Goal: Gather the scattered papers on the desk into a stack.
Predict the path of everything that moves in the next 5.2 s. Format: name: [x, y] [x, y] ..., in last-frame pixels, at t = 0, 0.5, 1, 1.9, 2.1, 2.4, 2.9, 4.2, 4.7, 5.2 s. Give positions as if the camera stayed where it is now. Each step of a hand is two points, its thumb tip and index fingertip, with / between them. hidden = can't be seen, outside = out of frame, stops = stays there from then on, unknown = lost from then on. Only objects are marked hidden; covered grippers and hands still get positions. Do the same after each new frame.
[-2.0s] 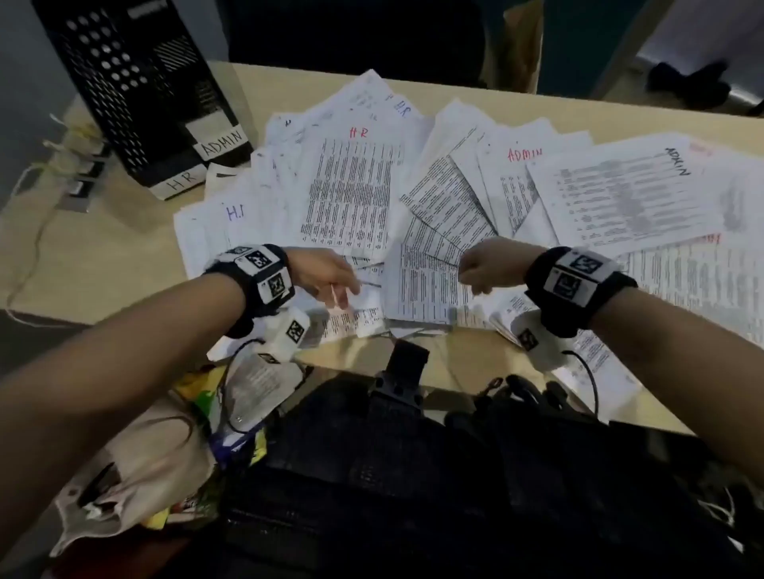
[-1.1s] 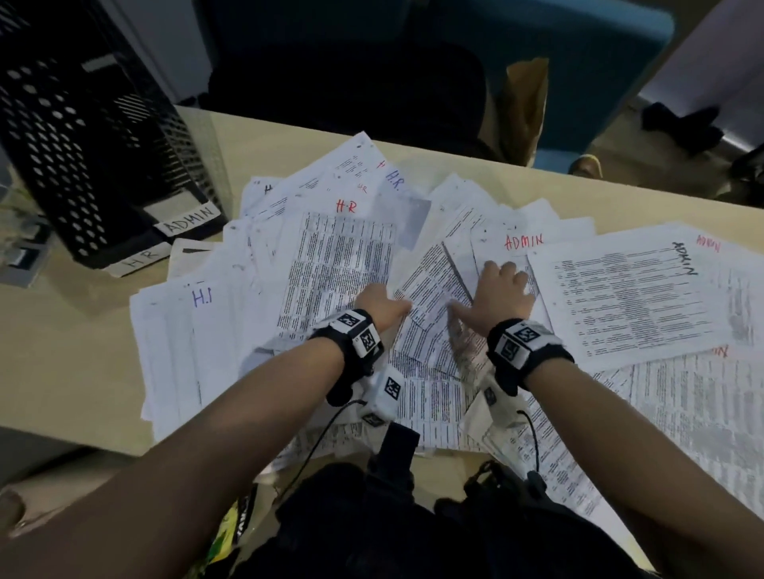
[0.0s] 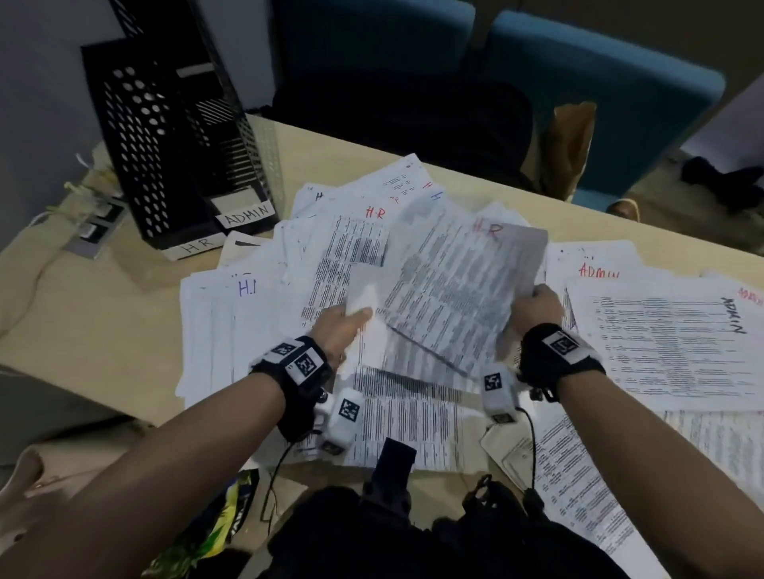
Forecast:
stack of HR papers: [451, 296] [415, 280] [431, 289] [460, 341] [442, 343] [440, 340] [364, 355] [292, 364] [285, 317] [350, 244]
left hand: [374, 309]/[367, 313] [310, 265]/[303, 269] [384, 284]/[380, 263] [418, 339]/[422, 323] [376, 330]/[378, 315] [389, 330]/[378, 274] [306, 353]/[277, 336] [259, 349]/[211, 351] [254, 332]/[188, 341] [287, 258]/[294, 243]
right hand: [523, 300]/[522, 301] [486, 276]/[488, 267] [456, 294]/[466, 286] [488, 348]/[498, 344] [486, 348]/[486, 346] [483, 335]/[488, 328] [402, 338]/[424, 322] [329, 369]/[339, 360] [344, 324]/[341, 319] [412, 277]/[403, 265]

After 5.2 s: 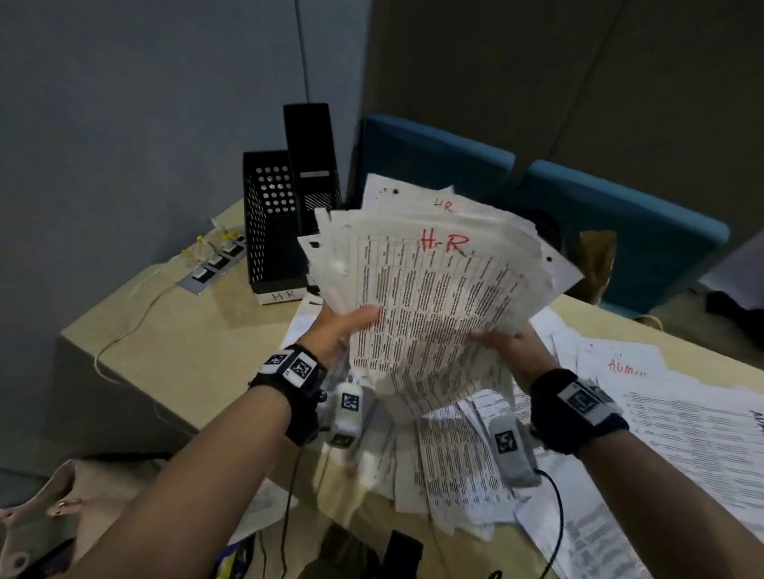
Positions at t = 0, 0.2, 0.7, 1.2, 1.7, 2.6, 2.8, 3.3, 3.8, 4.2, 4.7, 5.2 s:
stack of HR papers: [432, 298] [411, 300] [423, 273] [469, 262] [450, 292] [431, 295] [428, 308] [443, 303] [453, 273] [527, 286] [518, 318] [494, 328]
left hand: [382, 303]/[376, 298] [383, 316]/[382, 308] [378, 305]/[389, 294] [397, 283]/[395, 266] [419, 299]/[395, 285] [415, 307]/[375, 285] [409, 315]/[392, 289] [403, 311]/[388, 293] [414, 295]/[391, 283] [437, 402]/[403, 399] [392, 392]/[378, 370] [393, 379]/[381, 350]
right hand: [472, 333]/[467, 323] [466, 317]/[474, 322] [470, 296]/[468, 281] [492, 302]/[503, 283] [501, 307]/[511, 269] [453, 225]/[442, 220] [415, 252]/[415, 217] [494, 282]/[560, 214] [502, 292]/[501, 289] [579, 302]/[578, 295] [570, 324]/[567, 319] [545, 331]/[543, 325]

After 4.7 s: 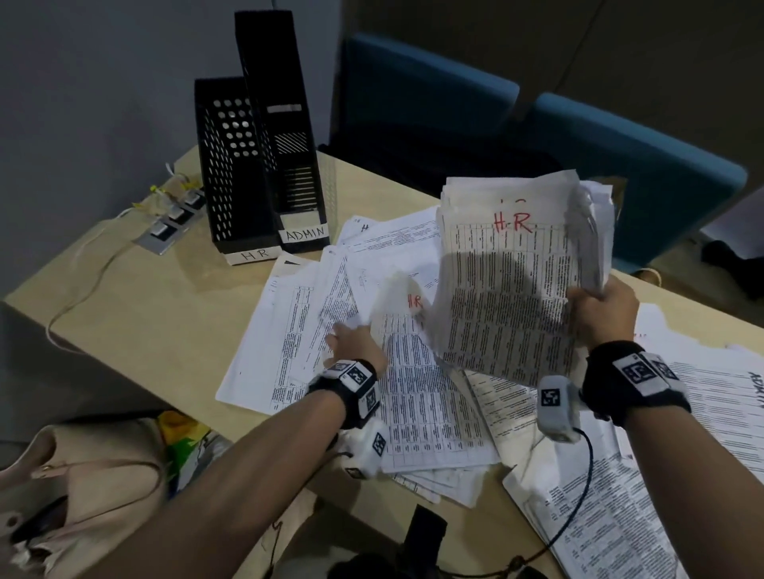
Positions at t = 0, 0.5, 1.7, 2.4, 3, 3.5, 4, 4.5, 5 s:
stack of HR papers: [516, 281] [489, 291] [445, 350] [487, 328] [478, 327] [477, 326] [480, 325] [468, 328] [461, 316]
loose bunch of printed sheets: [376, 265] [376, 265] [376, 265] [368, 280] [379, 254] [373, 263] [346, 307] [356, 314] [348, 310]
left hand: [376, 359]/[362, 336] [376, 348]/[364, 316] [416, 307]/[396, 298] [327, 301]/[311, 292] [379, 328]/[384, 318] [348, 310]/[344, 297] [288, 317]/[299, 311] [350, 312]/[334, 270] [330, 288]/[329, 267]
right hand: [574, 288]/[571, 282] [544, 295]/[542, 288] [475, 357]/[480, 350] [537, 334]/[542, 334] [526, 335]/[534, 339] [521, 332]/[531, 332] [525, 328]/[536, 329] [517, 319]/[526, 319] [505, 315]/[508, 305]

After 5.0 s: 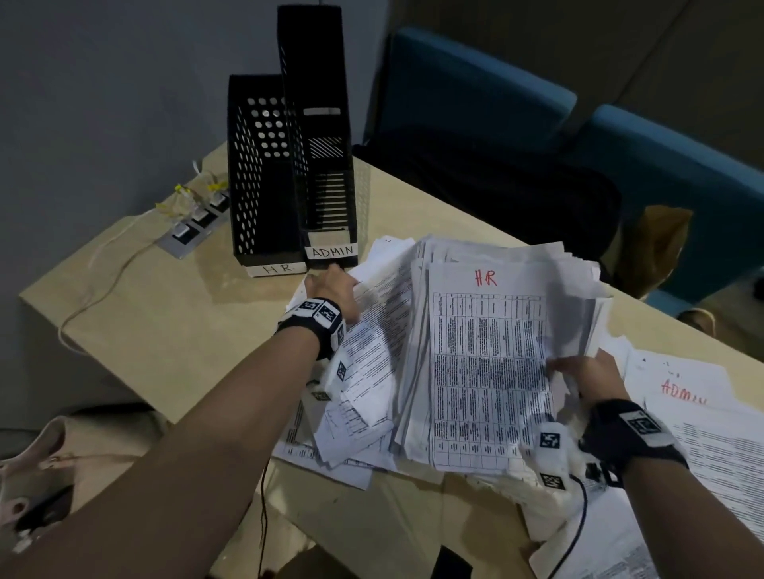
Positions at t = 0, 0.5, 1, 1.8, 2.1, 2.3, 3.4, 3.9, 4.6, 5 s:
stack of HR papers: [495, 361] [502, 369] [482, 388] [469, 408] [467, 402] [460, 395] [472, 378] [502, 347] [487, 366] [491, 377]
loose bunch of printed sheets: [372, 346] [418, 330] [382, 333] [405, 223] [446, 378] [451, 376] hidden hidden hidden hidden
bunch of sheets marked H-R: [313, 448] [313, 448] [313, 448] [313, 448] [313, 448] [313, 448] [345, 365] [395, 299] [402, 300] [421, 295]
left hand: [353, 313]/[354, 288] [400, 324]/[408, 296] [356, 363]/[327, 327] [337, 224]/[339, 205] [390, 372]/[372, 340] [412, 369]/[376, 342] [310, 330]/[310, 332] [374, 301]/[368, 292] [385, 328]/[378, 318] [391, 302]/[391, 289]
right hand: [548, 368]/[551, 355] [557, 375]/[570, 370] [547, 384]/[547, 388] [553, 379]/[544, 396] [567, 380]/[556, 400] [544, 356]/[510, 374] [535, 393]/[536, 391] [560, 372]/[558, 362] [554, 391]/[556, 377] [555, 413]/[561, 402]

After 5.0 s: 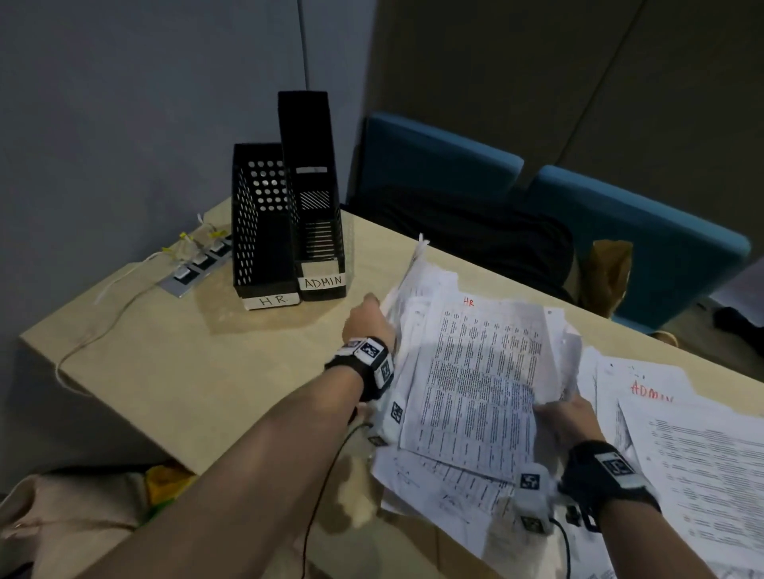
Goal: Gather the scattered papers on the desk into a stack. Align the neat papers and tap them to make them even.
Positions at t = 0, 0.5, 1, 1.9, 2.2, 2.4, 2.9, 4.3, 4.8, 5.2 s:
stack of HR papers: [475, 388] [436, 471] [451, 429] [459, 370] [456, 335] [452, 356] [443, 359] [446, 348] [444, 343] [439, 320]
bunch of sheets marked H-R: [403, 298] [453, 318] [448, 432] hidden hidden hidden hidden hidden hidden hidden
left hand: [378, 320]/[377, 309] [395, 305]/[381, 284] [416, 399]/[370, 359] [414, 362]/[393, 328] [400, 333]/[387, 304] [398, 356]/[379, 317] [399, 338]/[386, 309] [400, 328]/[388, 304] [404, 342]/[389, 303] [378, 327]/[379, 313]
right hand: [537, 415]/[542, 405] [505, 386]/[520, 413] [507, 423]/[510, 408] [526, 361]/[530, 329] [540, 345]/[541, 311] [563, 324]/[575, 281] [525, 263]/[530, 225] [552, 322]/[562, 309] [585, 275]/[557, 259] [479, 379]/[515, 345]

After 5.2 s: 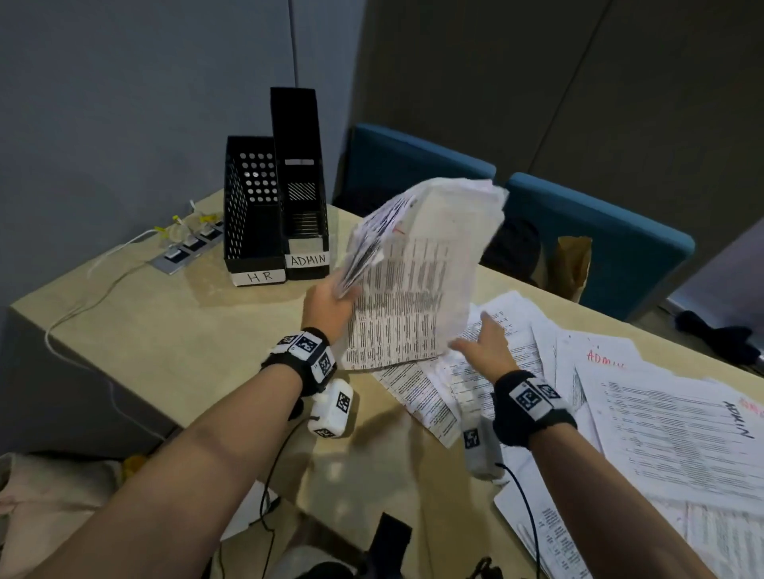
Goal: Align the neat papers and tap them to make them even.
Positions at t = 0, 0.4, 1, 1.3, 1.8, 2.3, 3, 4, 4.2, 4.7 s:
stack of HR papers: [412, 281] [341, 316] [328, 338] [335, 335] [341, 307] [368, 356] [377, 367] [380, 399] [382, 380] [393, 372]
thin bunch of HR sheets: [495, 346] [475, 352] [455, 360] [453, 362] [476, 319] [480, 270] [380, 360] hidden hidden hidden
single sheet marked HR: [420, 400] [420, 400] [420, 400] [420, 400] [420, 400] [420, 400] [460, 326] [469, 259] [420, 352] [402, 374]
left hand: [357, 286]/[359, 275] [295, 308]/[299, 292] [279, 339]/[277, 331] [288, 334]/[282, 326] [298, 306]/[292, 304] [337, 339]/[325, 335] [341, 353]/[327, 345] [344, 314]/[326, 331] [338, 311]/[324, 321] [358, 365]/[354, 342]
right hand: [448, 338]/[481, 311] [413, 413]/[429, 361] [459, 384]/[521, 380] [460, 397]/[484, 399] [536, 329]/[523, 323] [535, 296]/[525, 287] [448, 356]/[470, 342] [502, 289]/[498, 281] [458, 357]/[456, 358] [427, 370]/[463, 348]

